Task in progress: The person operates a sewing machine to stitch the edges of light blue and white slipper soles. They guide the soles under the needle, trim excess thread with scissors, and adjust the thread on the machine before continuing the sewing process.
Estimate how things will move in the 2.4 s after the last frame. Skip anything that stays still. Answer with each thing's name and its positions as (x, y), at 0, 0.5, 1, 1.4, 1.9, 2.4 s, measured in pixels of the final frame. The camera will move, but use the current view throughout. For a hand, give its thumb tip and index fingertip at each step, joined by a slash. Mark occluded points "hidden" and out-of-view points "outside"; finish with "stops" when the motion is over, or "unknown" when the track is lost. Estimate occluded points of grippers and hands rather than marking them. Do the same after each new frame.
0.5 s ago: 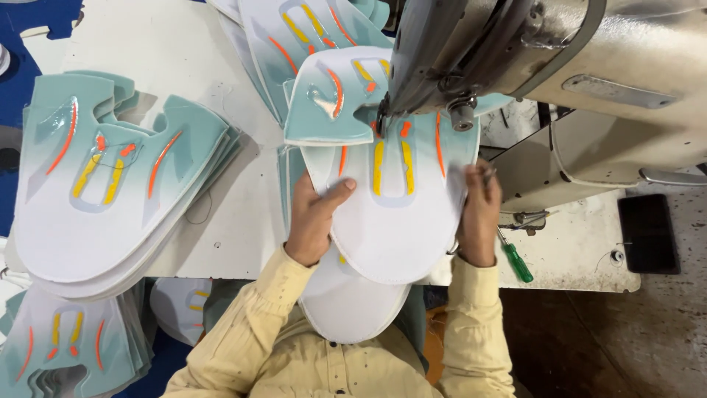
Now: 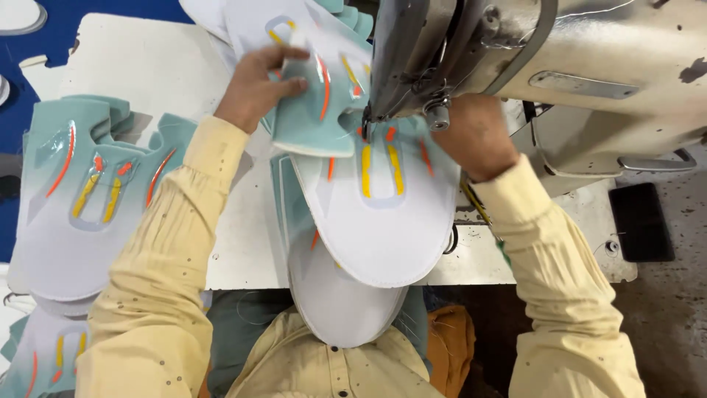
light blue and white shoe upper: (382, 182) (382, 182) (383, 188) (381, 174) (383, 142) (391, 146)
light blue and white shoe upper: (345, 84) (332, 40) (270, 39) stops
small metal thread scissors: (473, 183) (471, 184) (469, 186) (467, 171) (466, 143) (458, 199)
left hand: (304, 90)/(305, 58) (289, 50)/(282, 7) (339, 218)/(340, 193) (345, 204)/(343, 186) (348, 169)/(348, 154) (324, 156)/(333, 144)
right hand: (438, 110)/(440, 81) (401, 109)/(398, 91) (433, 180)/(440, 157) (428, 167)/(435, 149) (430, 141)/(434, 125) (425, 180)/(433, 170)

